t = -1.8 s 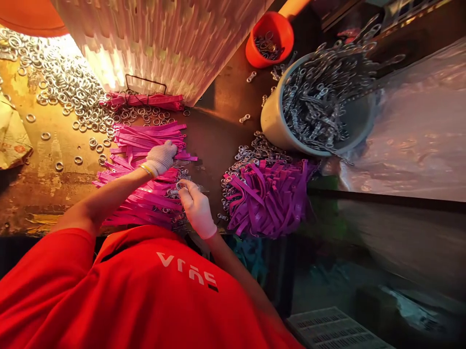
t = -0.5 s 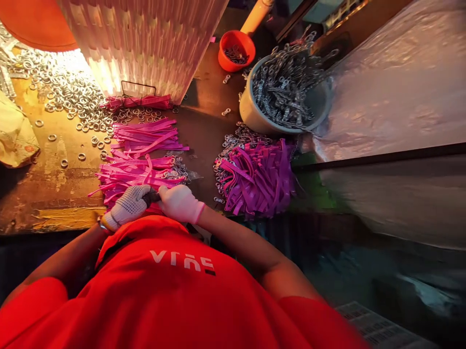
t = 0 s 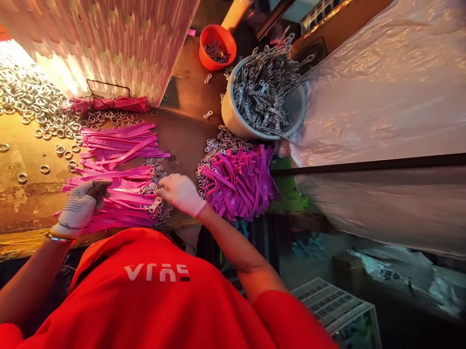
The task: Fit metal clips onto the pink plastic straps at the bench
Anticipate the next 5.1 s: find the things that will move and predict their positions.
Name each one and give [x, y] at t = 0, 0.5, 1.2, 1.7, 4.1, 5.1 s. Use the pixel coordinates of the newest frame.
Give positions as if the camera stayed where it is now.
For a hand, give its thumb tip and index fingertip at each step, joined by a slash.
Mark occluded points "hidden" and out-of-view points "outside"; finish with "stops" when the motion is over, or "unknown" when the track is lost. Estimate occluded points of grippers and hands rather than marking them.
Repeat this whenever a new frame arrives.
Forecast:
handful of metal rings: hidden [131, 204] [133, 228] [132, 234] hidden hidden
metal swivel clip: hidden hidden hidden hidden [167, 183] [141, 199]
left hand: [107, 187]/[111, 185] [143, 188]/[147, 189] [150, 213]/[143, 221] [150, 220]/[145, 227] [155, 141]/[157, 139] [140, 212]/[140, 215]
right hand: [157, 188]/[164, 186] [203, 150]/[205, 150] [187, 174]/[187, 173] [179, 181]/[176, 177] [169, 185]/[166, 182] [145, 207]/[142, 197]

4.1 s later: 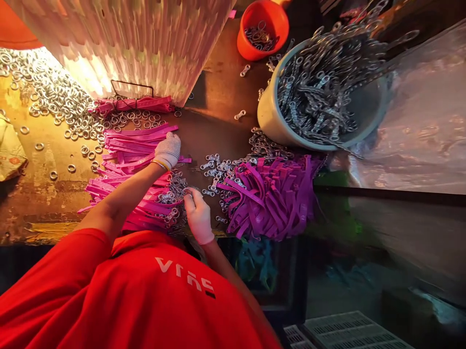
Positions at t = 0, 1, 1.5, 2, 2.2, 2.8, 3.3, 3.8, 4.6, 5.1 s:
handful of metal rings: hidden hidden hidden hidden [138, 214] [142, 217] [136, 239] [136, 236] [124, 200] [123, 191]
metal swivel clip: [185, 192] [156, 210] [164, 214] [171, 218] [171, 218] hidden hidden hidden hidden hidden
pink plastic strap: hidden [146, 186] [149, 187] [140, 206] hidden hidden hidden hidden hidden hidden
metal swivel clip: hidden hidden hidden hidden hidden [143, 217] [136, 248] [130, 246] [117, 184] [119, 202]
pink plastic strap: hidden hidden hidden hidden hidden hidden hidden hidden [139, 154] [135, 184]
left hand: [176, 143]/[178, 140] [155, 223]/[154, 225] [145, 227]/[148, 232] unknown
right hand: [188, 195]/[184, 190] [160, 218]/[158, 206] [151, 227]/[160, 219] [196, 175]/[194, 175] [210, 160]/[209, 157] [158, 210]/[155, 196] [148, 226]/[148, 220] [148, 229]/[143, 220] [147, 153]/[148, 155] [142, 196]/[143, 203]

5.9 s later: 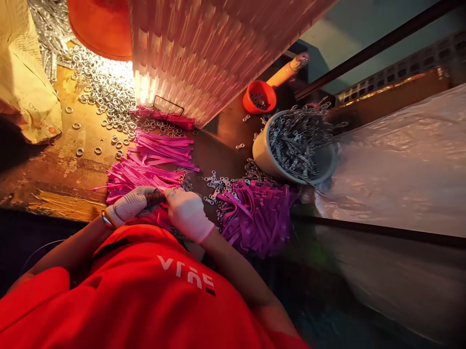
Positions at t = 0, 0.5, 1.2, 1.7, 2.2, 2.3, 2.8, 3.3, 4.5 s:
handful of metal rings: hidden hidden hidden [156, 193] [156, 204] [155, 206] [151, 208] hidden hidden
metal swivel clip: [164, 195] [171, 206] [186, 205] [187, 200] hidden hidden hidden hidden hidden
pink plastic strap: [159, 208] [165, 217] [151, 194] hidden hidden hidden hidden hidden hidden
metal swivel clip: hidden hidden hidden [208, 179] [174, 189] [163, 192] [167, 196] [182, 189] [169, 201]
pink plastic strap: hidden hidden hidden hidden hidden hidden hidden [168, 150] [151, 186]
left hand: [167, 199]/[159, 208] [169, 210]/[164, 215] unknown
right hand: [168, 201]/[166, 198] [169, 210]/[173, 202] [179, 205]/[187, 206] [208, 181]/[207, 180] [169, 197]/[162, 193] [168, 196]/[164, 192] [165, 198]/[167, 205] [189, 191]/[184, 194] [174, 204]/[172, 200]

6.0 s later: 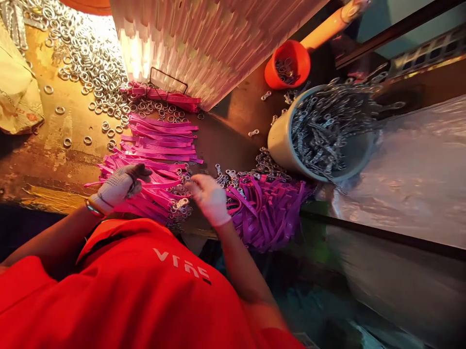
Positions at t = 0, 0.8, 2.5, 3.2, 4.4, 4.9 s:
metal swivel clip: hidden [183, 178] hidden [172, 195] [176, 203] [180, 206]
pink plastic strap: hidden hidden [162, 152] [161, 197] [149, 189] hidden
left hand: [145, 166]/[151, 175] [172, 190]/[165, 198] [183, 163]/[185, 160] [170, 196]/[162, 201] unknown
right hand: [188, 183]/[191, 181] [187, 182]/[182, 174] unknown

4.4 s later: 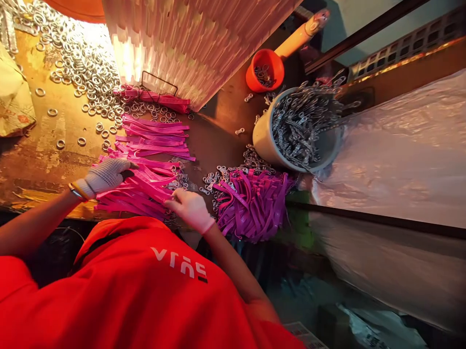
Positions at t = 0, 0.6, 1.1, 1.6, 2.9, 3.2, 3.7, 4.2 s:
handful of metal rings: hidden [155, 192] [153, 212] hidden [151, 213] hidden hidden hidden
metal swivel clip: hidden [211, 174] [171, 205] [161, 215] [163, 215] [162, 201] [206, 179] hidden
right hand: [170, 196]/[177, 197] [210, 176]/[210, 174] [177, 198]/[172, 186] [165, 211]/[167, 205] [168, 207]/[168, 197] [164, 201]/[164, 200] [199, 180]/[190, 179] unknown

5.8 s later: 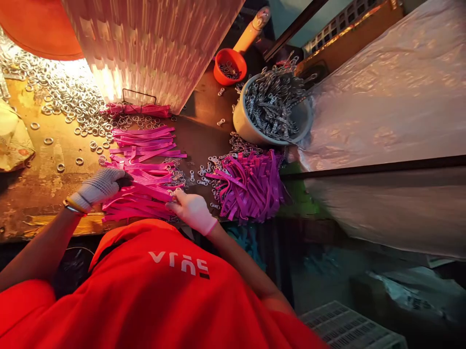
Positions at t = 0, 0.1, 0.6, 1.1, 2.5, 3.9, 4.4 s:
metal swivel clip: hidden hidden [189, 175] hidden [170, 180] [169, 185] [164, 197]
pink plastic strap: hidden hidden hidden hidden hidden [147, 171] [142, 183]
left hand: [130, 183]/[131, 179] [132, 180]/[133, 177] [146, 187]/[150, 182] [149, 190]/[154, 191] [169, 179]/[167, 183] [169, 198]/[168, 198] [162, 206]/[162, 211]
right hand: [168, 201]/[175, 199] [177, 191]/[181, 191] [189, 175]/[188, 174] [152, 196]/[143, 191] [171, 183]/[168, 187] [174, 187]/[169, 186] [163, 208]/[170, 203]

